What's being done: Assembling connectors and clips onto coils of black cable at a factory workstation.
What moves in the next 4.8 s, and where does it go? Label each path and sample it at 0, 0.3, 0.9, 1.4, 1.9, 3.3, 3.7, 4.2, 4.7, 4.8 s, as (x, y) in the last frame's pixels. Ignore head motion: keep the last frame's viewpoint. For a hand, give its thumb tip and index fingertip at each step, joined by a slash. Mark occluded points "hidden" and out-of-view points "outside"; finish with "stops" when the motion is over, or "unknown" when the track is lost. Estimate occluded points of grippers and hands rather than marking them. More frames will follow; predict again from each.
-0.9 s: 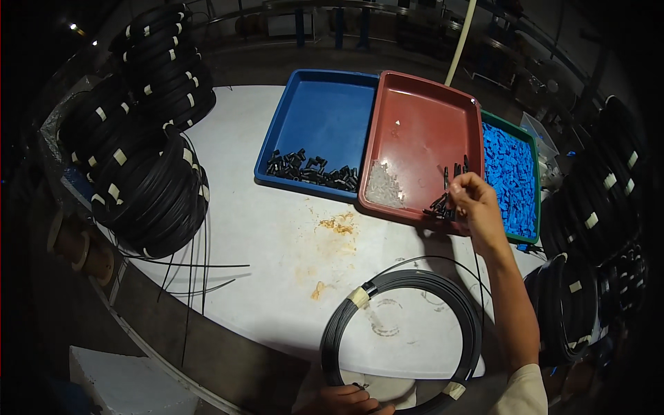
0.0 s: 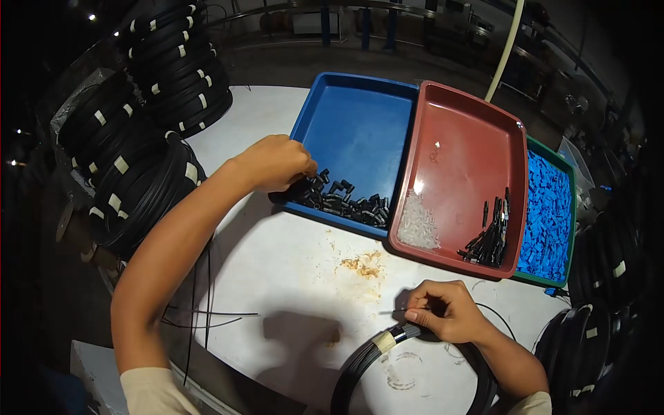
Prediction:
small black connector cap: hidden hidden hidden hidden hidden hidden hidden (326, 165) (467, 220) (485, 243)
left hand: (301, 181)/(310, 180) (318, 168)/(332, 166) (312, 179)/(323, 179) (294, 175)/(303, 176) (310, 195)/(311, 185) (302, 194)/(314, 191) (303, 197)/(308, 196) (321, 169)/(323, 163) (461, 232)/(459, 215) (480, 252)/(479, 238)

